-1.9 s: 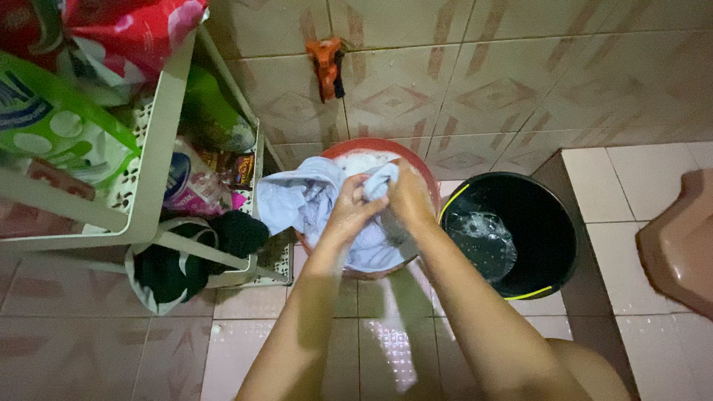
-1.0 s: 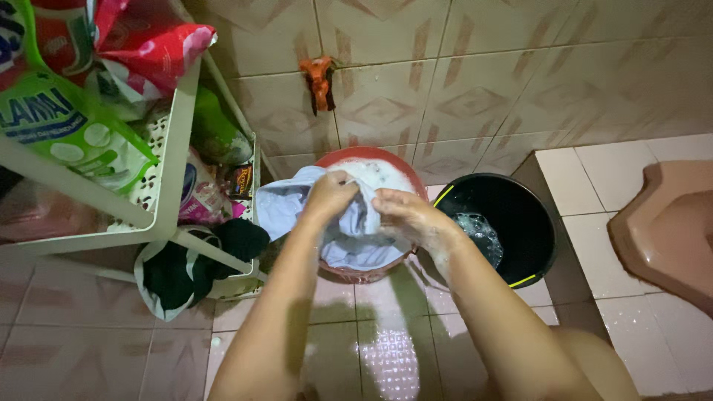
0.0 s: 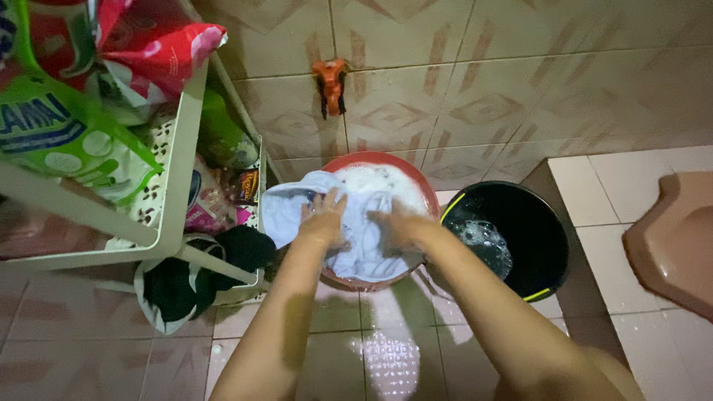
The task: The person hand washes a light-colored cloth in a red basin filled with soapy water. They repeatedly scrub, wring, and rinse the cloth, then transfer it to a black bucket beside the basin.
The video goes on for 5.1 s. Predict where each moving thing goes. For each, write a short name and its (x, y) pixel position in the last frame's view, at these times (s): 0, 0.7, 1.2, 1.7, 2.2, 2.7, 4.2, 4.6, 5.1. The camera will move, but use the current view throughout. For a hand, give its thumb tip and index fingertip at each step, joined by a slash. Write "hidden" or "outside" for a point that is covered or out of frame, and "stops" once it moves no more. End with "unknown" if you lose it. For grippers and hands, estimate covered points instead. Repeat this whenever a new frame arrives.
light blue cloth: (348, 225) (325, 217) (362, 221) (373, 131) (352, 201) (363, 181) (346, 253) (357, 241) (354, 241)
left hand: (345, 249)/(345, 194) (339, 227)/(339, 203) (368, 190)/(366, 182) (313, 98)/(332, 105) (343, 163)/(346, 159) (319, 184)/(286, 146) (363, 222)/(361, 190) (356, 218)/(341, 183) (347, 198)/(351, 194)
right hand: (385, 252)/(369, 210) (369, 272)/(361, 247) (359, 216)/(351, 186) (375, 134)/(369, 114) (370, 203)/(381, 178) (399, 101)/(391, 91) (359, 222)/(369, 182) (388, 210)/(391, 188) (384, 212)/(383, 195)

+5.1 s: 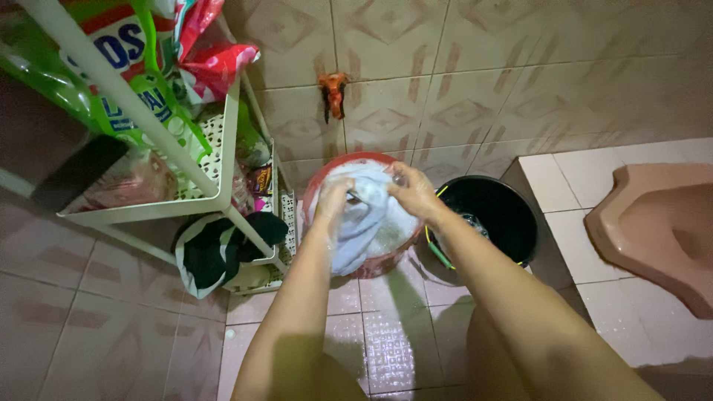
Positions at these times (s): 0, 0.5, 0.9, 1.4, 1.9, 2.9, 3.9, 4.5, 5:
light blue cloth: (359, 217) (360, 207) (367, 217) (358, 219) (359, 205) (361, 214) (363, 195) (357, 223) (362, 215)
left hand: (352, 183)/(355, 179) (351, 181)/(356, 173) (361, 185)/(358, 179) (366, 178)/(363, 180) (346, 172)/(351, 166) (364, 183)/(368, 173) (351, 174)/(345, 171) (343, 226)/(337, 210) (355, 239)/(349, 232)
right hand: (383, 188)/(382, 175) (380, 166)/(364, 164) (396, 165)/(384, 170) (378, 183)/(382, 168) (387, 155)/(374, 155) (372, 188)/(373, 157) (405, 151)/(399, 160) (369, 231)/(370, 194) (370, 234)/(369, 212)

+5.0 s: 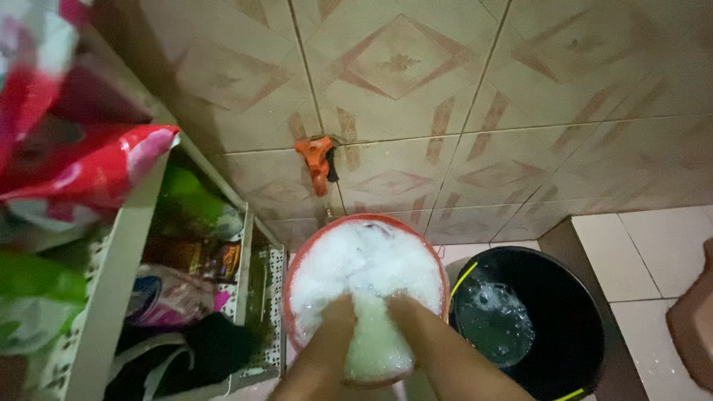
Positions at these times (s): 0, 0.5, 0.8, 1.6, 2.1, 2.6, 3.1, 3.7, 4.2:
light blue cloth: (362, 303) (369, 293) (374, 287) (335, 291) (371, 286) (358, 277) (379, 275) (420, 258) (387, 293)
left hand: (355, 313)/(349, 300) (361, 309)/(351, 298) (373, 291)/(365, 277) (358, 251)/(364, 254) (364, 237)/(357, 225) (353, 234)/(363, 236) (384, 246)/(379, 251) (387, 285)/(391, 269) (366, 236)/(387, 242)
right hand: (372, 321)/(373, 287) (368, 311)/(377, 290) (366, 290)/(379, 273) (337, 274)/(350, 279) (369, 294)/(378, 276) (351, 269)/(367, 253) (375, 262)/(383, 247) (459, 229)/(447, 194) (369, 252)/(384, 239)

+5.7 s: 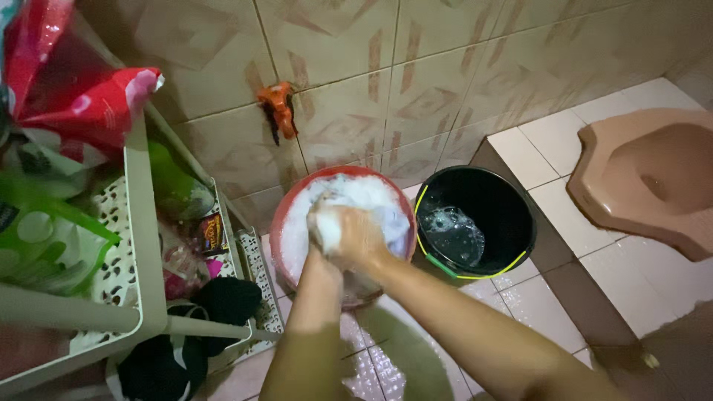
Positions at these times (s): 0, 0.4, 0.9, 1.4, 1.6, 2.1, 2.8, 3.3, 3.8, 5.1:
light blue cloth: (362, 232) (362, 224) (366, 192) (374, 227) (367, 228) (350, 232) (357, 209) (335, 179) (344, 201) (331, 230)
left hand: (338, 185)/(344, 187) (346, 175)/(326, 166) (326, 173)/(354, 175) (344, 182)/(353, 187) (356, 191)/(353, 199) (349, 261)/(331, 227) (366, 184)/(352, 153) (314, 149)/(297, 135) (315, 190)/(321, 177) (341, 259)/(331, 197)
right hand: (322, 214)/(331, 200) (350, 189)/(342, 176) (368, 167)/(375, 135) (342, 213)/(348, 202) (357, 181)/(362, 192) (339, 257)/(348, 230) (360, 192)/(351, 157) (366, 227)/(365, 210) (370, 154)/(356, 144) (368, 244)/(364, 237)

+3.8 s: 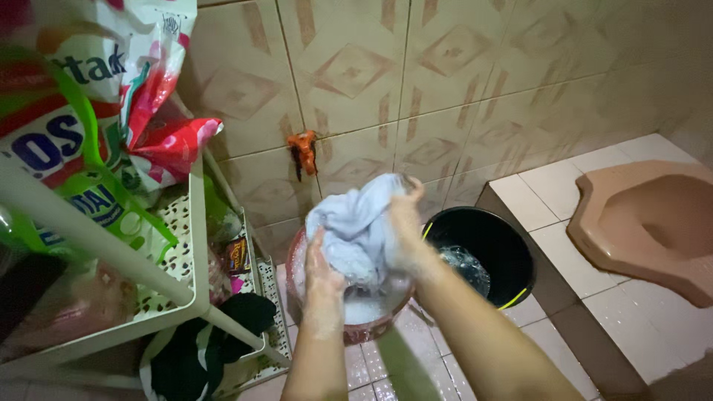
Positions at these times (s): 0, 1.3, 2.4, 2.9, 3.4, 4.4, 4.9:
light blue cloth: (359, 231) (347, 261) (350, 254) (365, 259) (373, 216) (381, 253) (383, 245)
left hand: (334, 220)/(340, 211) (355, 286)/(347, 231) (358, 230)/(351, 225) (373, 245)/(357, 223) (377, 256)/(371, 228) (373, 233)/(364, 226) (379, 229)/(350, 204)
right hand: (381, 191)/(370, 183) (380, 276)/(377, 270) (354, 228)/(357, 223) (372, 223)/(369, 202) (382, 204)/(373, 185) (380, 217)/(391, 204) (370, 225)/(368, 205)

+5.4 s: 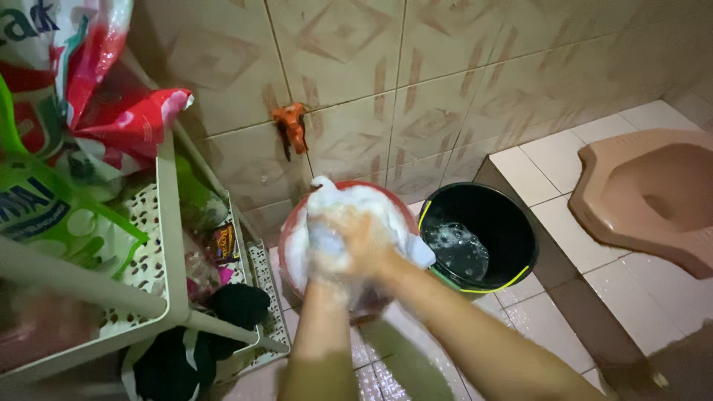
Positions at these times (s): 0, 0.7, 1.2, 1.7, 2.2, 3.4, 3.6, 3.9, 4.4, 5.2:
light blue cloth: (351, 243) (364, 250) (377, 191) (366, 234) (373, 236) (384, 234) (358, 234) (368, 237) (371, 237) (369, 156)
left hand: (344, 199)/(352, 194) (356, 196)/(355, 188) (362, 215)/(359, 209) (337, 198)/(355, 196) (340, 186)/(357, 192) (343, 197)/(358, 200) (349, 213)/(345, 210) (349, 287)/(348, 259) (364, 288)/(355, 279) (355, 212)/(344, 200)
right hand: (337, 222)/(346, 189) (368, 210)/(359, 172) (398, 157)/(384, 139) (338, 206)/(349, 183) (354, 178)/(360, 169) (335, 225)/(343, 221) (356, 210)/(360, 200) (372, 294)/(367, 262) (363, 283)/(360, 266) (413, 129)/(400, 104)

